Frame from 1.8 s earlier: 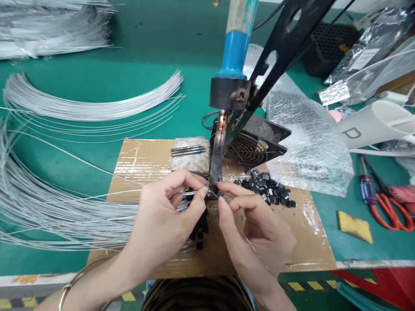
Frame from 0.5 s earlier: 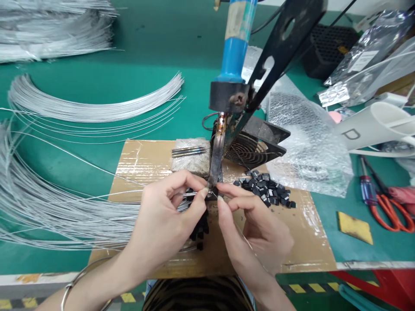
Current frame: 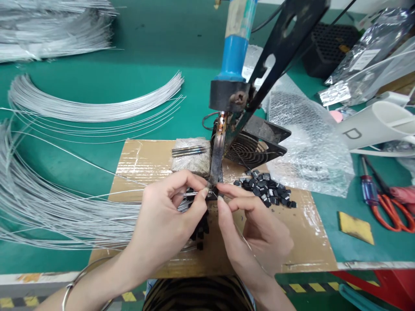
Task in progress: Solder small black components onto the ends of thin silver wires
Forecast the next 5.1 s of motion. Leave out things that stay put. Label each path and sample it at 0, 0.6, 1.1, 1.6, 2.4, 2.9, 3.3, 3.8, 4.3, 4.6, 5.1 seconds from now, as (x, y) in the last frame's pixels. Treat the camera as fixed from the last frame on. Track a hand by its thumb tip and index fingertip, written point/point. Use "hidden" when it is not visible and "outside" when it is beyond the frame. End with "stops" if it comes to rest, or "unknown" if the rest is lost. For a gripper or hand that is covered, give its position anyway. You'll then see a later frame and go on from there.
short solder wire: (246, 242) (242, 244) (242, 243) (241, 240) (241, 240) (251, 231) (317, 228) hidden hidden hidden (302, 237)
left hand: (209, 191)/(209, 197) (208, 192)/(208, 200) (208, 192)/(209, 199) (208, 192)/(210, 200) (207, 192)/(208, 200) (198, 198)/(202, 205) (169, 208)/(176, 206) (151, 150)/(149, 147) (166, 113)/(166, 116) (169, 113)/(171, 116) (170, 110)/(171, 113)
right hand: (220, 206)/(222, 212) (219, 207)/(220, 211) (219, 207)/(221, 210) (220, 206)/(220, 209) (220, 205)/(220, 208) (272, 201)/(254, 204) (338, 217)/(300, 205) (309, 211)/(271, 205) (299, 205)/(272, 205) (293, 204)/(268, 205) (285, 202)/(264, 206)

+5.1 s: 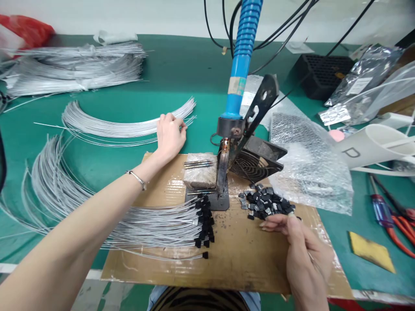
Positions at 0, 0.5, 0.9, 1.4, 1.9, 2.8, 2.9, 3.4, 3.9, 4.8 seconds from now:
thin silver wire pair: hidden hidden (110, 142) (93, 174) (98, 207) (111, 194) (112, 191) (122, 183) stops
short solder wire: (307, 253) (308, 253) (308, 255) hidden hidden (242, 278) (243, 273) (248, 264) (253, 255) (243, 243)
left hand: (184, 128)/(185, 131) (184, 127)/(183, 128) (185, 123)/(181, 120) (164, 184)/(162, 187) (180, 234)/(190, 237) (204, 240)/(203, 251) (206, 237)/(204, 253) (206, 224)/(203, 232) (206, 224)/(204, 235) (206, 228)/(203, 241)
right hand: (288, 215)/(270, 220) (285, 215)/(269, 220) (283, 215)/(269, 220) (265, 235)/(256, 224) (214, 260)/(213, 224) (215, 244)/(220, 271) (215, 243)/(219, 268) (240, 223)/(221, 226) (222, 228)/(212, 223) (217, 230)/(211, 235)

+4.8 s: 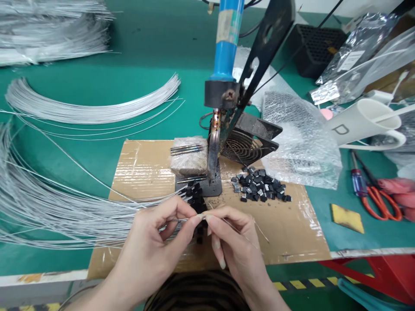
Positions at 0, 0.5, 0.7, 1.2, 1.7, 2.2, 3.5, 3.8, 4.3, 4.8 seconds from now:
short solder wire: (236, 227) hidden hidden hidden hidden hidden (245, 238) (239, 228) hidden hidden
left hand: (198, 217)/(195, 229) (199, 217)/(196, 229) (198, 215)/(196, 225) (199, 215)/(199, 227) (198, 217)/(196, 229) (198, 214)/(197, 226) (199, 214)/(201, 222) (200, 216)/(202, 226) (199, 214)/(201, 223) (200, 215)/(202, 221)
right hand: (209, 218)/(203, 223) (211, 217)/(206, 223) (212, 215)/(206, 220) (212, 215)/(207, 221) (212, 215)/(209, 227) (212, 213)/(208, 222) (212, 215)/(207, 219) (214, 215)/(211, 224) (216, 214)/(211, 220) (216, 214)/(211, 219)

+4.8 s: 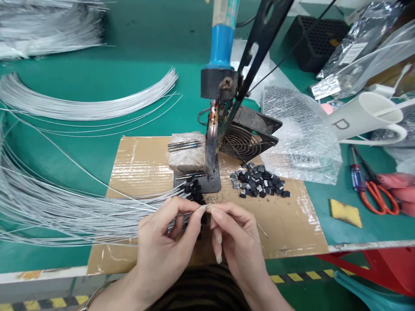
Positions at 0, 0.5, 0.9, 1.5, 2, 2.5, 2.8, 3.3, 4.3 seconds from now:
thin silver wire pair: (91, 175) (93, 179) (94, 182) (98, 179) (101, 178) (101, 178) (101, 175) (102, 174) (102, 169)
small black component: (243, 195) (243, 195) (240, 194) (232, 203) (216, 204) (217, 202) (214, 196) (211, 182) (210, 178)
short solder wire: hidden hidden (266, 232) (269, 227) (252, 223) (254, 234) (248, 219) (246, 218) (247, 211)
left hand: (198, 211)/(200, 217) (198, 206)/(199, 208) (198, 207)/(201, 210) (198, 204)/(199, 207) (204, 207)/(207, 213) (205, 206)/(207, 213) (204, 200)/(205, 204) (203, 190)/(205, 193) (201, 182)/(204, 184)
right hand: (214, 210)/(210, 215) (239, 201)/(237, 204) (240, 194)/(242, 194) (233, 197)/(232, 198) (216, 200)/(213, 201) (227, 199)/(213, 196) (243, 201)/(233, 191) (224, 196)/(230, 212) (222, 190)/(230, 205)

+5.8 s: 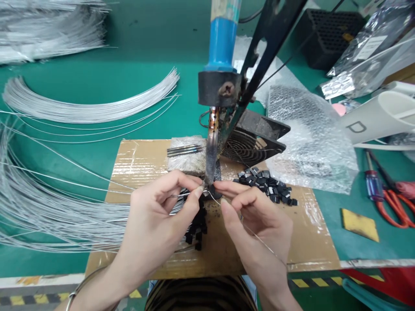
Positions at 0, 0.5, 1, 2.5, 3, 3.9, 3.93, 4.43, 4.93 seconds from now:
thin silver wire pair: (88, 179) (88, 179) (87, 178) (83, 178) (81, 178) (78, 176) stops
short solder wire: (250, 230) (250, 231) (250, 232) (249, 231) (248, 231) (247, 235) (247, 235) (246, 237) (244, 238)
right hand: (222, 201)/(230, 220) (222, 202)/(229, 219) (222, 201)/(228, 218) (221, 203)/(225, 218) (221, 202)/(225, 218) (219, 203)/(222, 216) (219, 204)/(222, 216) (218, 204)/(221, 214) (220, 201)/(218, 212)

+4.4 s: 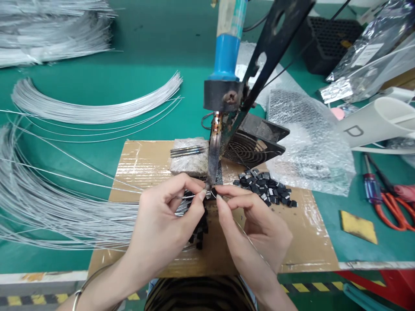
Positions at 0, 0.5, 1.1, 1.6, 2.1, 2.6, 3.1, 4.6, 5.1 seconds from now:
thin silver wire pair: (88, 175) (87, 174) (77, 186) hidden hidden hidden hidden hidden hidden
small black component: (212, 194) (212, 193) (201, 198) hidden hidden hidden hidden hidden hidden
solder wire length: hidden hidden hidden hidden (307, 243) (325, 245) (347, 274) (243, 260) (245, 233)
thin silver wire pair: hidden hidden (89, 135) (89, 135) (89, 135) (73, 139) (35, 158) (80, 191) (84, 190)
left hand: (204, 193)/(207, 201) (202, 196)/(208, 203) (189, 200)/(191, 207) (165, 205)/(170, 201) (161, 117)/(154, 108) (146, 112)/(143, 115) (138, 157)/(136, 163) (206, 229)/(205, 244) (203, 222)/(200, 231)

